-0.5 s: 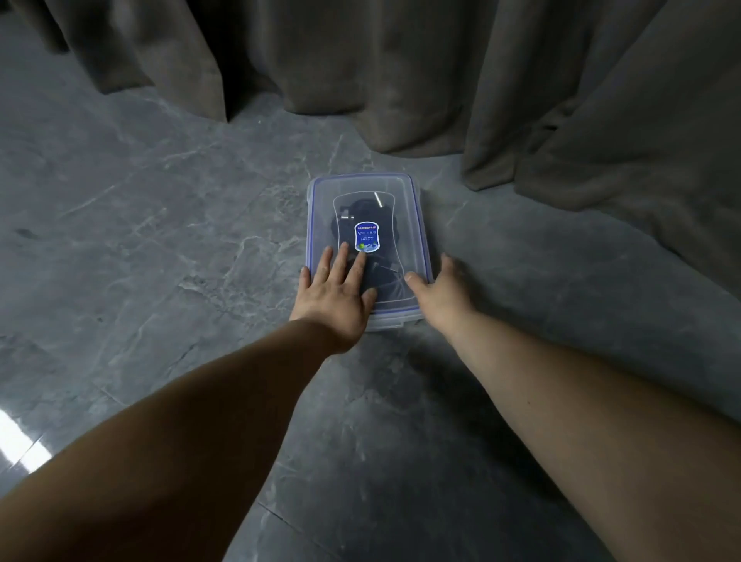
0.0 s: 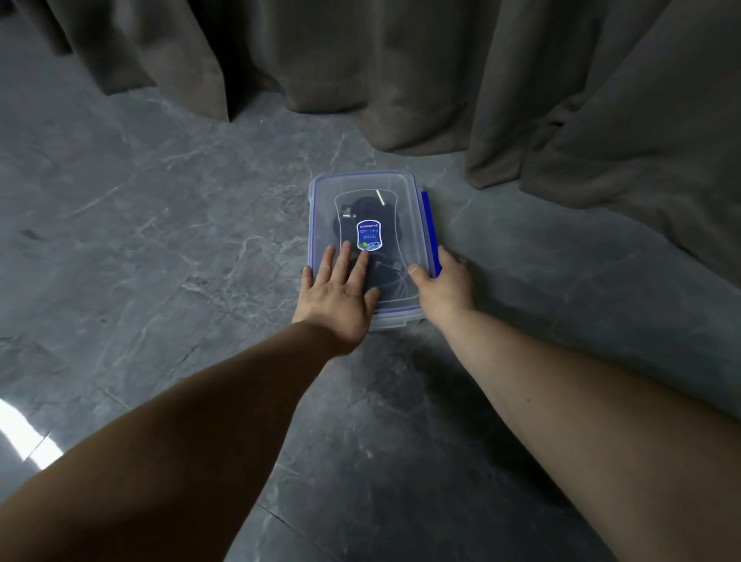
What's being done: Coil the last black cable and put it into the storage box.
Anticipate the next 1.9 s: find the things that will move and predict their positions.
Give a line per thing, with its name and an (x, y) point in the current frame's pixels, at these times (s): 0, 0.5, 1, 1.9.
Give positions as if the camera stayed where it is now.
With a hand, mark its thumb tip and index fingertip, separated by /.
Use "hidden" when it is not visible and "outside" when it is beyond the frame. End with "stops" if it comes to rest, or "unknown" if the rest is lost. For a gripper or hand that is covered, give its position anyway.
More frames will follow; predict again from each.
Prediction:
blue box latch: (431, 232) (424, 209) (423, 216) (423, 216)
blue box latch: hidden hidden (308, 236) (309, 220)
left hand: (373, 283)/(361, 244) (373, 283)/(356, 239) (331, 256)/(308, 245) (347, 269)/(326, 233)
right hand: (409, 263)/(433, 249) (382, 264)/(411, 223) (366, 273)/(395, 231) (366, 290)/(394, 234)

